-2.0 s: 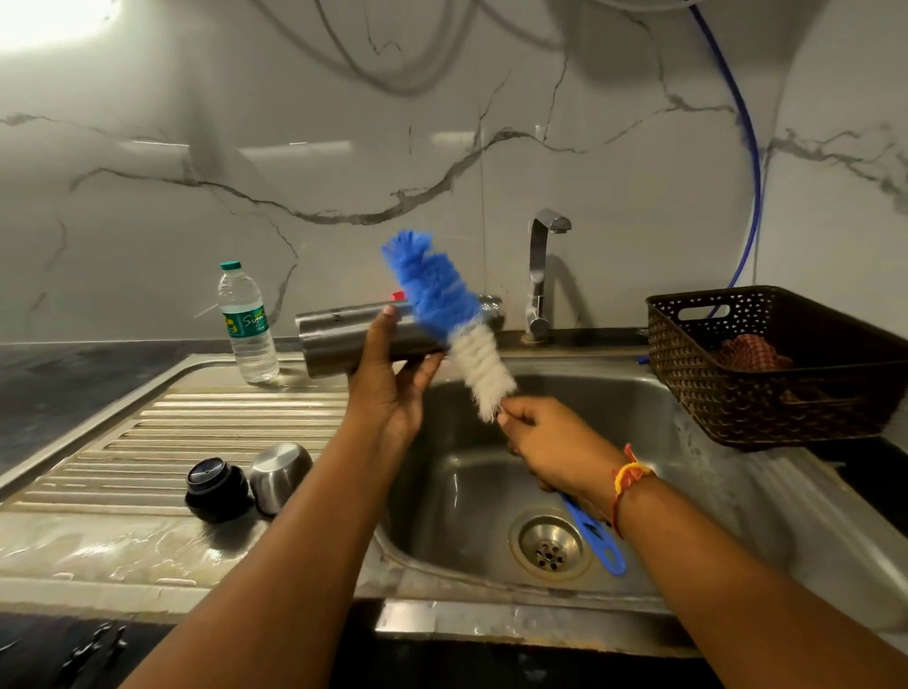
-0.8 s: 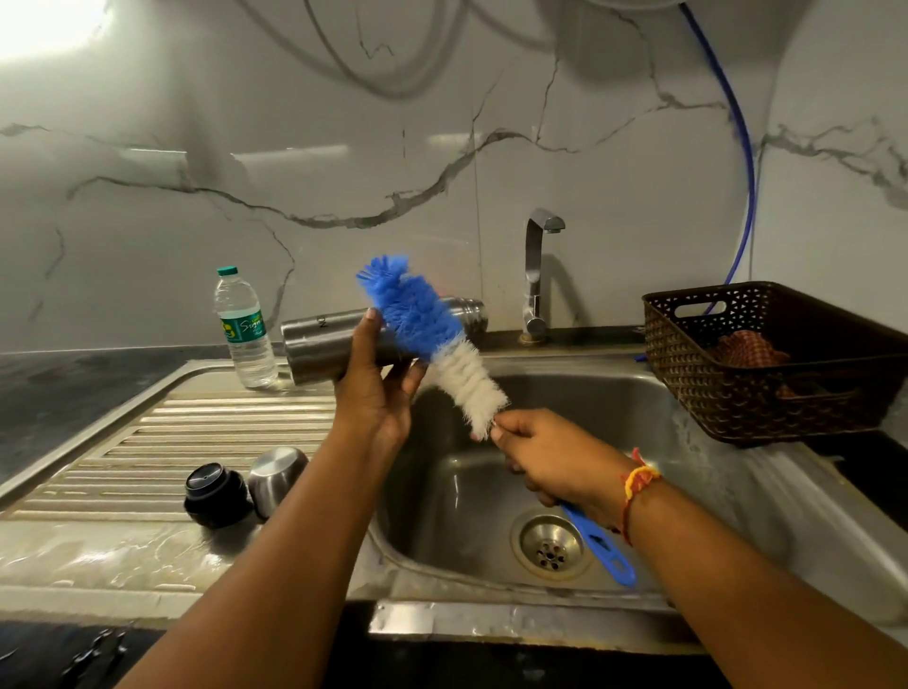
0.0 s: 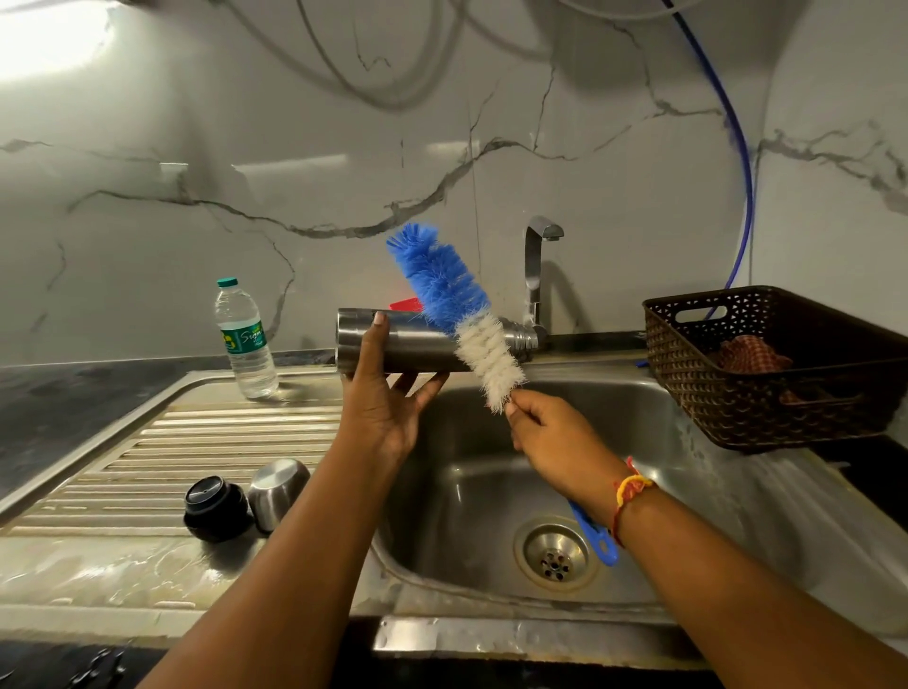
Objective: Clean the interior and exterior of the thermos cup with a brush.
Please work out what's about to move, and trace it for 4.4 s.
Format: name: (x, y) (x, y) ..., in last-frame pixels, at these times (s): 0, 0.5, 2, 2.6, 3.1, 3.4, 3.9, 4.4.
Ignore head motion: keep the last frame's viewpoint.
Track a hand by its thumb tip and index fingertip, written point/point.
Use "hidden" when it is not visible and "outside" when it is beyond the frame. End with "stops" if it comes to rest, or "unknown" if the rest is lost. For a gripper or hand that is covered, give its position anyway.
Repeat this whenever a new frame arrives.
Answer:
stainless steel thermos body: (433, 342) (451, 336) (418, 340) (461, 341) (432, 316) (428, 300) (393, 319) (433, 338)
blue and white bottle brush: (502, 389) (525, 378) (507, 393) (492, 404) (487, 429) (488, 430) (540, 364) (557, 370)
left hand: (394, 323)/(387, 341) (406, 332)/(382, 335) (364, 332)/(369, 347) (406, 321)/(413, 342) (344, 327)/(393, 331) (356, 328)/(394, 332) (376, 329)/(356, 333) (361, 331)/(358, 335)
right hand: (506, 404)/(489, 410) (526, 392)/(509, 396) (513, 407)/(495, 420) (497, 422)/(486, 443) (494, 452)/(490, 474) (496, 447)/(496, 474) (542, 379)/(531, 401) (562, 381)/(555, 405)

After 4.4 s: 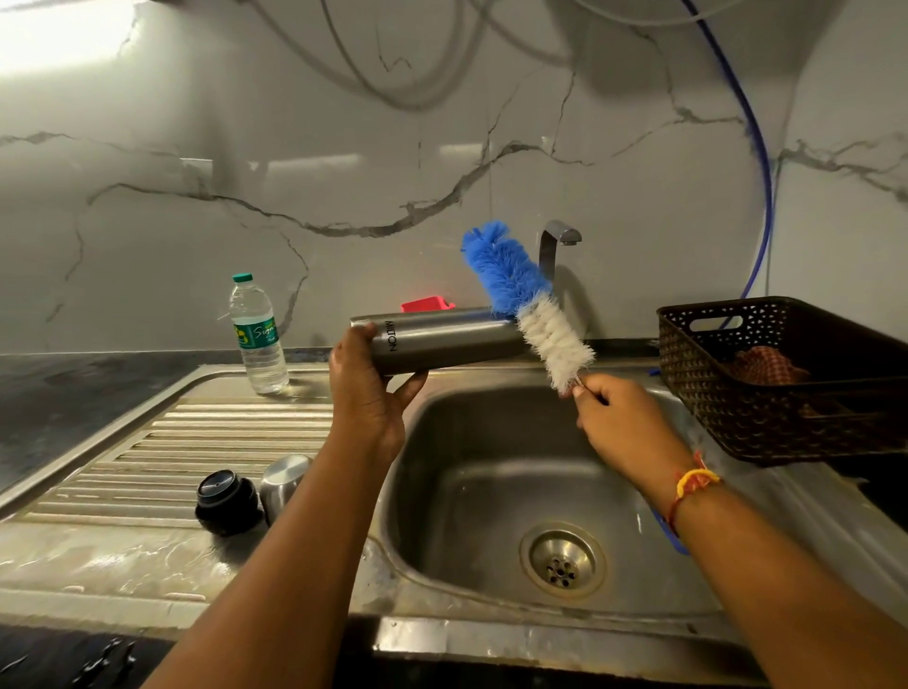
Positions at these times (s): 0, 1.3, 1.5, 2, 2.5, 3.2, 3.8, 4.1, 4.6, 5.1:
stainless steel thermos body: (447, 340) (511, 367) (508, 371) (488, 364) (432, 341) (413, 328) (414, 334) (431, 335) (431, 336) (454, 350)
blue and white bottle brush: (572, 375) (612, 354) (611, 352) (578, 360) (487, 420) (502, 426) (508, 405) (502, 420) (499, 416) (507, 410)
left hand: (376, 330)/(372, 334) (432, 338)/(442, 335) (414, 326)/(444, 349) (413, 342)/(425, 355) (379, 335)/(403, 338) (359, 335)/(385, 336) (360, 337)/(369, 344) (363, 337)/(373, 343) (356, 340)/(364, 342) (376, 338)/(386, 340)
right hand: (576, 386)/(569, 410) (582, 368)/(597, 347) (576, 371)/(594, 349) (578, 364)/(593, 342) (497, 423)/(481, 442) (507, 434)/(499, 463) (519, 409)/(508, 430) (511, 414)/(503, 449) (512, 415)/(499, 448) (520, 412)/(504, 446)

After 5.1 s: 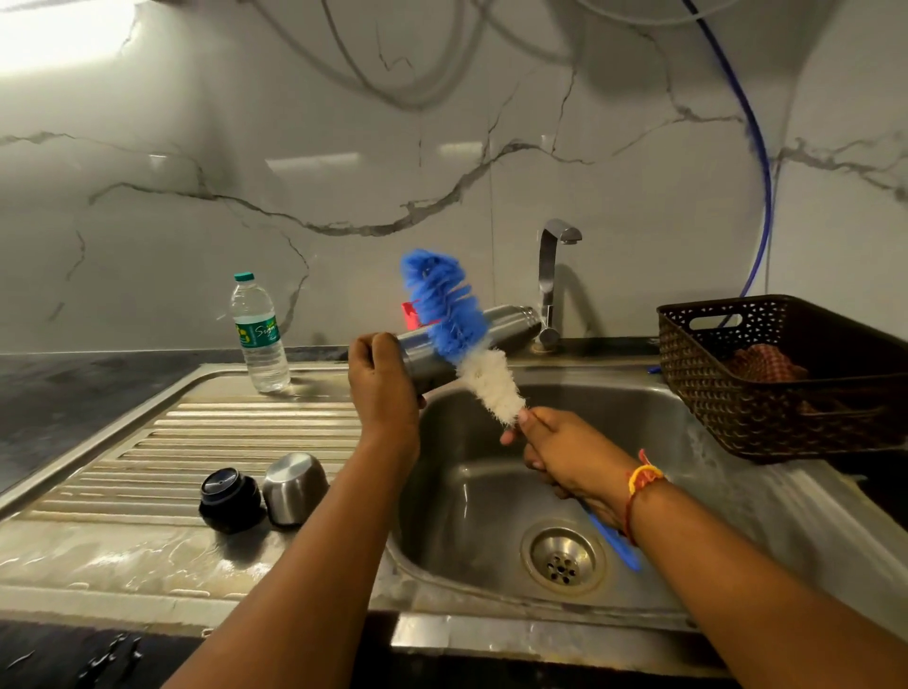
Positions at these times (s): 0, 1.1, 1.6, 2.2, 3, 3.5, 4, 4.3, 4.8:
stainless steel thermos body: (455, 348) (415, 341) (448, 346) (459, 344) (486, 361) (496, 367) (498, 376) (494, 374) (488, 365)
blue and white bottle brush: (508, 408) (543, 401) (562, 388) (568, 383) (591, 365) (602, 346) (595, 355) (593, 357) (584, 361)
left hand: (378, 336)/(388, 339) (342, 333)/(347, 336) (357, 329)/(366, 331) (365, 330)/(372, 330) (412, 333)/(411, 324) (413, 334)/(427, 321) (414, 333)/(439, 356) (428, 356)/(443, 373) (416, 337)/(421, 356)
right hand: (522, 409)/(505, 443) (554, 399)/(539, 433) (571, 388)/(552, 421) (580, 386)/(560, 419) (594, 361)/(580, 385) (594, 357)/(585, 376) (592, 363)/(586, 371) (590, 366)/(586, 359) (584, 369)/(582, 370)

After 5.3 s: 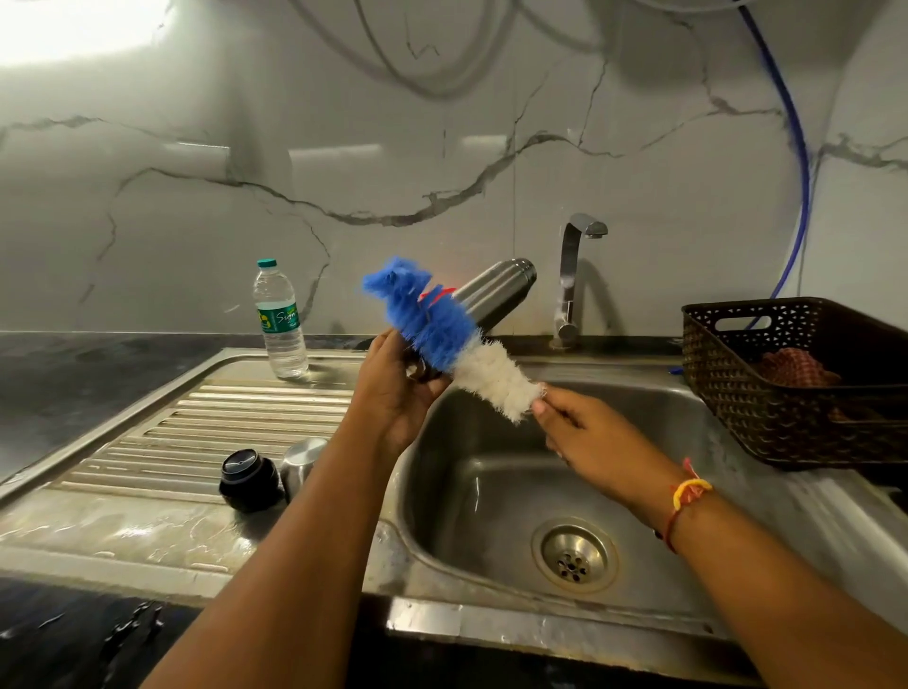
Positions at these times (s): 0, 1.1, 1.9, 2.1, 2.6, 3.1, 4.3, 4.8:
stainless steel thermos body: (467, 315) (478, 315) (471, 342) (493, 353) (432, 337) (473, 337) (453, 344) (473, 360)
blue and white bottle brush: (525, 401) (542, 408) (514, 407) (506, 406) (522, 421) (533, 398) (571, 392) (605, 374)
left hand: (421, 325)/(424, 324) (425, 325)/(422, 322) (379, 318)/(403, 323) (395, 315)/(420, 324) (358, 324)/(376, 322) (379, 329)/(395, 324) (372, 327)/(388, 323) (387, 318)/(404, 317)
right hand: (535, 399)/(514, 389) (548, 408)/(533, 424) (522, 428)/(500, 433) (516, 429)/(495, 433) (528, 440)/(517, 457) (536, 414)/(516, 434) (577, 403)/(562, 429) (595, 384)/(589, 404)

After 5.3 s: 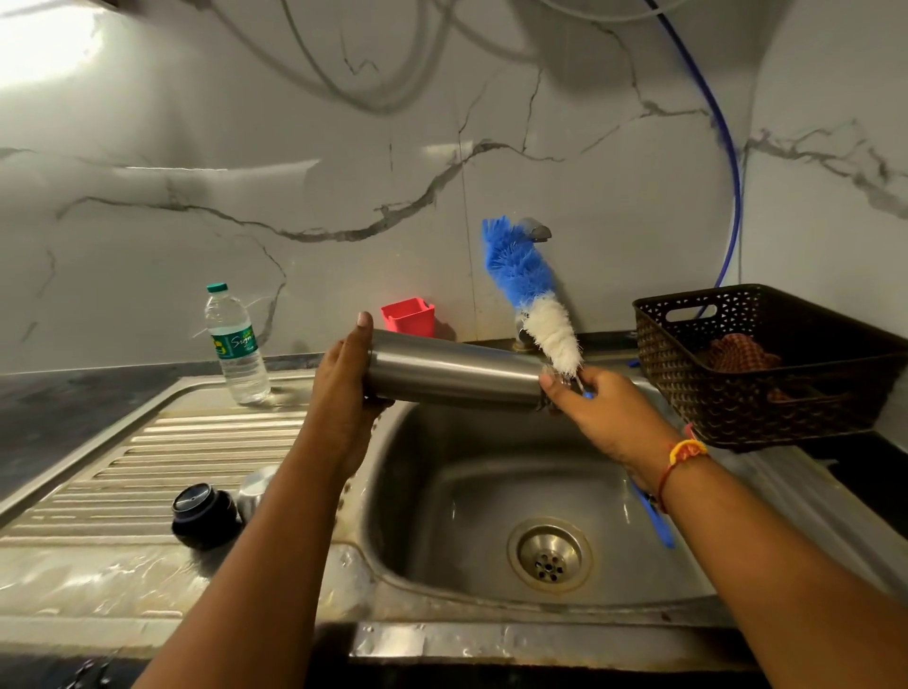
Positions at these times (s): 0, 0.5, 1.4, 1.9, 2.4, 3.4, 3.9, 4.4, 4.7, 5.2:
stainless steel thermos body: (458, 374) (471, 376) (454, 334) (398, 330) (412, 337) (417, 354) (442, 410) (447, 386) (443, 360) (372, 366)
blue and white bottle brush: (570, 369) (582, 348) (457, 415) (486, 412) (482, 414) (547, 389) (563, 398) (546, 401) (564, 390) (539, 394)
left hand: (366, 321)/(376, 335) (370, 347)/(386, 367) (362, 336)/(388, 339) (321, 350)/(343, 356) (340, 351)/(358, 357) (328, 344)/(339, 352) (360, 355)/(367, 370) (374, 333)/(390, 359) (492, 362)/(480, 365) (429, 348)/(423, 363)
right hand: (543, 375)/(547, 370) (546, 378)/(564, 355) (463, 422)/(475, 474) (488, 414)/(507, 464) (479, 413)/(487, 463) (544, 381)/(544, 428) (535, 386)/(536, 413) (523, 384)/(513, 419) (543, 356)/(528, 392) (550, 356)/(518, 416)

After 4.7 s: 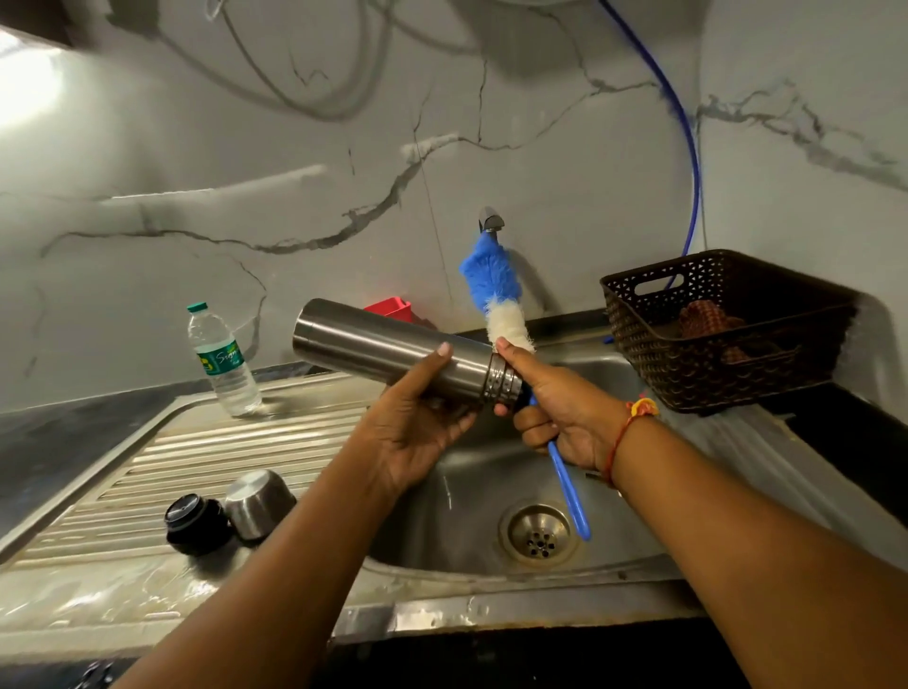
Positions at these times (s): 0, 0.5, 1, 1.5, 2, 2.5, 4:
stainless steel thermos body: (404, 355) (340, 368) (293, 375) (296, 370) (284, 367) (301, 380) (294, 355)
blue and white bottle brush: (522, 372) (503, 379) (469, 385) (456, 394) (466, 397) (464, 392) (450, 384)
left hand: (447, 352)/(445, 357) (392, 344)/(392, 360) (340, 335)/(339, 350) (349, 335)/(340, 346) (346, 332)/(320, 344) (346, 336)/(334, 352) (370, 339)/(343, 324)
right hand: (498, 341)/(491, 377) (509, 341)/(487, 401) (465, 385)/(452, 406) (457, 399)/(447, 430) (471, 409)/(469, 430) (468, 410)/(462, 430) (451, 385)/(433, 388)

